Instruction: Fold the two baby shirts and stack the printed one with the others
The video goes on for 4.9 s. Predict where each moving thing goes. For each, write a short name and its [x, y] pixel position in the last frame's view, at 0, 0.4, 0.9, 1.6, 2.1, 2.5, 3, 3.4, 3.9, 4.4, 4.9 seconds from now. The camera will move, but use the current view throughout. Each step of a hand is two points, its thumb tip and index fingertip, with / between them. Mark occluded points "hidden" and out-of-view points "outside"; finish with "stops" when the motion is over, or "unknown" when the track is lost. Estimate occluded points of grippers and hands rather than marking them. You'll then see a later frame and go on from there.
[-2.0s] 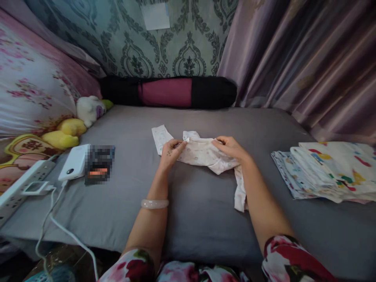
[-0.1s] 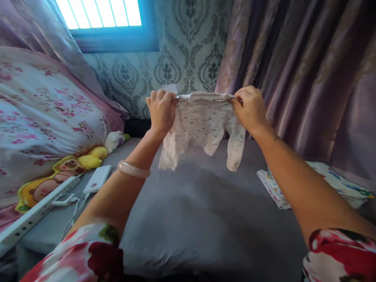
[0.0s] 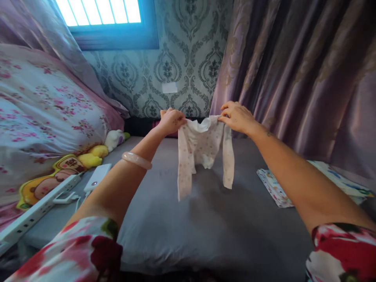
white printed long-sleeve baby shirt: [204, 143] [202, 136] [200, 136] [201, 138] [197, 176] [196, 188] [195, 193] [195, 191] [193, 178] [191, 173] [191, 172]
left hand: [184, 118]/[182, 121] [183, 118]/[182, 121] [184, 117]/[183, 121] [177, 116]/[176, 122] [176, 128]/[172, 133] [180, 156]/[180, 158] [185, 161]/[184, 162] [186, 159]/[185, 160] [184, 151]/[182, 152] [184, 147]/[182, 148] [186, 148]/[183, 146]
right hand: [218, 111]/[220, 115] [217, 114]/[219, 119] [216, 114]/[219, 119] [223, 111]/[221, 117] [214, 130]/[216, 133] [209, 157]/[208, 157] [202, 161]/[202, 162] [201, 160]/[203, 160] [198, 152]/[200, 152] [196, 148]/[197, 148] [205, 142]/[204, 150]

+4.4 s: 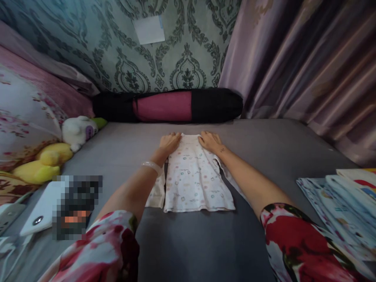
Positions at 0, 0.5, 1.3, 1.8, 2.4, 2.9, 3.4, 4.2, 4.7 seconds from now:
left hand: [182, 137]/[179, 138] [185, 138]/[181, 135] [218, 158]/[217, 151] [219, 159]/[217, 150] [224, 161]/[224, 164] [227, 162]/[228, 164] [227, 162]/[228, 164] [210, 161]/[212, 154] [157, 178]/[160, 170]
right hand: [200, 137]/[202, 137] [213, 128]/[210, 138] [255, 155]/[247, 152] [266, 161]/[268, 164] [272, 154]/[272, 150] [274, 163]/[266, 160] [249, 152]/[246, 153] [240, 156]/[239, 148] [229, 153]/[226, 146]

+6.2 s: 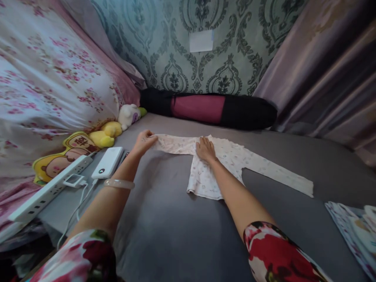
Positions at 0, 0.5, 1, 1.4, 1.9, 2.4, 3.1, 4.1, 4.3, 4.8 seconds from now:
white printed long-sleeve baby shirt: [217, 167] [217, 167] [217, 168] [215, 168] [215, 168] [215, 168] [218, 170] [215, 175] [216, 180] [214, 177]
left hand: [157, 138]/[156, 138] [153, 141]/[155, 139] [191, 145]/[193, 141] [189, 146]/[189, 140] [186, 143]/[185, 142] [188, 168]/[185, 171] [199, 181]/[195, 184] [185, 193]/[185, 187] [184, 202]/[184, 194] [191, 167]/[187, 164]
right hand: [198, 143]/[200, 138] [191, 144]/[196, 138] [194, 144]/[197, 138] [205, 141]/[209, 137] [228, 145]/[226, 140] [247, 185]/[246, 191] [243, 195]/[244, 197] [249, 207]/[240, 202] [251, 217]/[244, 212] [251, 185]/[249, 185]

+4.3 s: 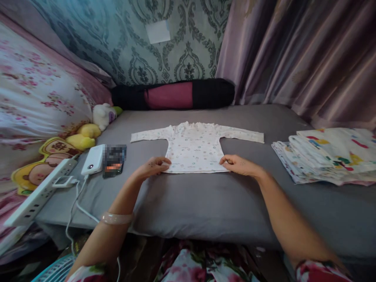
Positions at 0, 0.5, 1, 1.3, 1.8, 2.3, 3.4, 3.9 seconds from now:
left hand: [171, 168]/[171, 165] [173, 143]/[170, 143] [172, 144]/[173, 140] [172, 143]/[173, 143] [195, 154]/[193, 147] [197, 156]/[188, 146] [191, 152]/[182, 145] [190, 153]/[181, 145]
right hand: [223, 166]/[220, 166] [222, 146]/[222, 147] [219, 139]/[219, 136] [218, 140]/[215, 138] [205, 154]/[208, 144] [194, 132]/[198, 127] [177, 130]/[182, 125] [190, 127]/[192, 122]

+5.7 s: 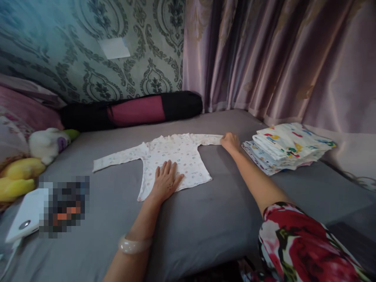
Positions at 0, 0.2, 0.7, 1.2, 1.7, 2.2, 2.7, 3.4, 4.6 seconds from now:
left hand: [181, 175]/[175, 164] [181, 175]/[175, 164] [182, 174]/[176, 163] [180, 163]/[178, 160] [195, 142]/[191, 139] [200, 145]/[192, 134] [181, 139]/[175, 134] [161, 143]/[162, 142] [157, 151]/[160, 146]

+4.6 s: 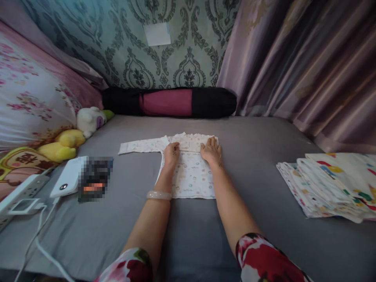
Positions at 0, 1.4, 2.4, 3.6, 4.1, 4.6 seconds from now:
left hand: [177, 148]/[180, 144] [179, 149]/[181, 147] [180, 149]/[181, 148] [139, 148]/[134, 143] [132, 145]/[132, 143] [131, 142]/[126, 146]
right hand: [203, 144]/[209, 139] [200, 142]/[203, 136] [186, 143]/[187, 135] [176, 143]/[177, 137] [176, 143]/[177, 137] [168, 146]/[168, 142]

